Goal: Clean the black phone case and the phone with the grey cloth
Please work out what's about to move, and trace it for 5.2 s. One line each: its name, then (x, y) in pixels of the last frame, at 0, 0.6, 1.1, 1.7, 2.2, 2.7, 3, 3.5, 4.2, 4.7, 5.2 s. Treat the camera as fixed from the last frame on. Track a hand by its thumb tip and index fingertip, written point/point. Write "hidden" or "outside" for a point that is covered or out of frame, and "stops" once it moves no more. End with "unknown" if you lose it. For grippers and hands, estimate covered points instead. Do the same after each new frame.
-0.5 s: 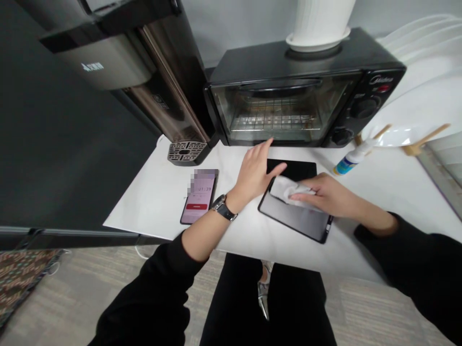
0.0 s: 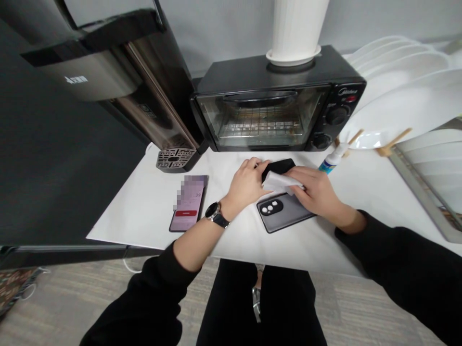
grey phone with barcode sticker: (279, 169) (285, 186) (278, 188) (278, 188) (270, 178) (277, 182) (263, 172) (277, 186) (271, 180) (271, 180) (279, 195)
grey cleaning cloth: (280, 182) (310, 158) (275, 164) (275, 154) (280, 159) (267, 179) (263, 182) (278, 151) (278, 153) (260, 189) (277, 154)
left hand: (276, 186)/(270, 161) (273, 175)/(306, 183) (262, 170)/(286, 171) (259, 167)/(294, 172) (246, 162)/(281, 161) (251, 166)/(287, 170) (238, 159)/(277, 158) (255, 166)/(286, 166) (247, 163)/(279, 162) (247, 162)/(285, 166) (258, 164)/(289, 170)
right hand: (287, 184)/(279, 182) (316, 161)/(320, 158) (277, 191)/(267, 174) (276, 199)/(268, 166) (281, 193)/(269, 176) (271, 229)/(257, 199) (276, 217)/(268, 211) (273, 200)/(270, 159) (279, 193)/(272, 161) (275, 226)/(261, 207) (277, 200)/(270, 164)

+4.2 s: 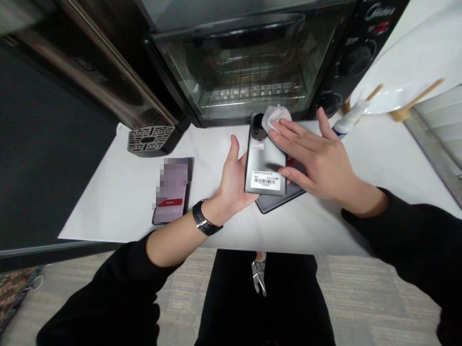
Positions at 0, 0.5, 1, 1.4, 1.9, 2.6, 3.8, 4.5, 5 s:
grey phone with barcode sticker: (268, 156) (269, 155) (279, 174) (265, 153) (281, 169) (280, 170) (263, 146) (267, 147) (275, 168)
grey cleaning cloth: (276, 119) (254, 168) (275, 121) (270, 139) (269, 153) (266, 145) (258, 159) (258, 164) (271, 122)
left hand: (238, 138)/(277, 134) (237, 136)/(285, 138) (251, 138)/(289, 144) (233, 132)/(274, 131) (249, 137)/(287, 138) (249, 135)/(281, 135) (231, 128)/(270, 127) (229, 126)/(271, 128) (249, 132)/(277, 136)
right hand: (278, 172)/(268, 132) (274, 212)/(256, 191) (275, 181)/(266, 135) (283, 178)/(268, 161) (273, 201)/(256, 171) (275, 191)/(257, 162) (273, 200)/(254, 176) (274, 208)/(253, 190) (271, 186)/(259, 140)

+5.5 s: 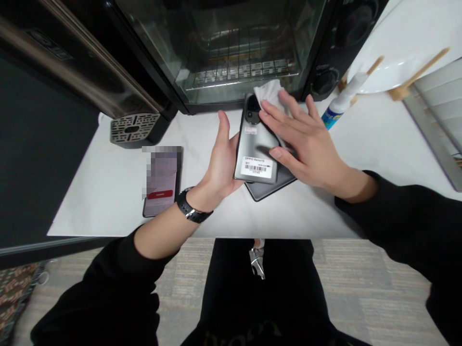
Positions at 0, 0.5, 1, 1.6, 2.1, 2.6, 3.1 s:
grey phone with barcode sticker: (259, 141) (266, 145) (264, 146) (262, 141) (266, 139) (269, 154) (267, 156)
grey cleaning cloth: (270, 96) (255, 152) (277, 108) (257, 157) (256, 164) (276, 120) (268, 136)
left hand: (225, 109)/(259, 109) (232, 113)/(267, 117) (234, 112)/(260, 115) (227, 115)/(265, 119) (228, 116)/(273, 122) (234, 126)/(278, 128) (234, 123)/(282, 130)
right hand: (268, 155)/(257, 114) (259, 210)/(237, 145) (273, 173)/(262, 104) (263, 215)/(241, 159) (267, 210)/(240, 158) (269, 185)/(259, 119) (269, 201)/(257, 128)

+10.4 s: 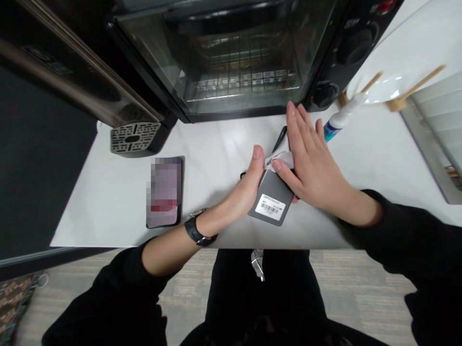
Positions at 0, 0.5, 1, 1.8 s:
grey phone with barcode sticker: (277, 181) (268, 162) (277, 180) (272, 184)
grey cleaning cloth: (282, 155) (268, 172) (280, 163) (275, 169)
left hand: (258, 142)/(285, 150) (236, 139)/(270, 134) (265, 142)/(284, 145) (274, 160)/(293, 172)
right hand: (270, 168)/(285, 109) (259, 198)/(247, 154) (267, 180)/(277, 119) (268, 186)/(261, 133)

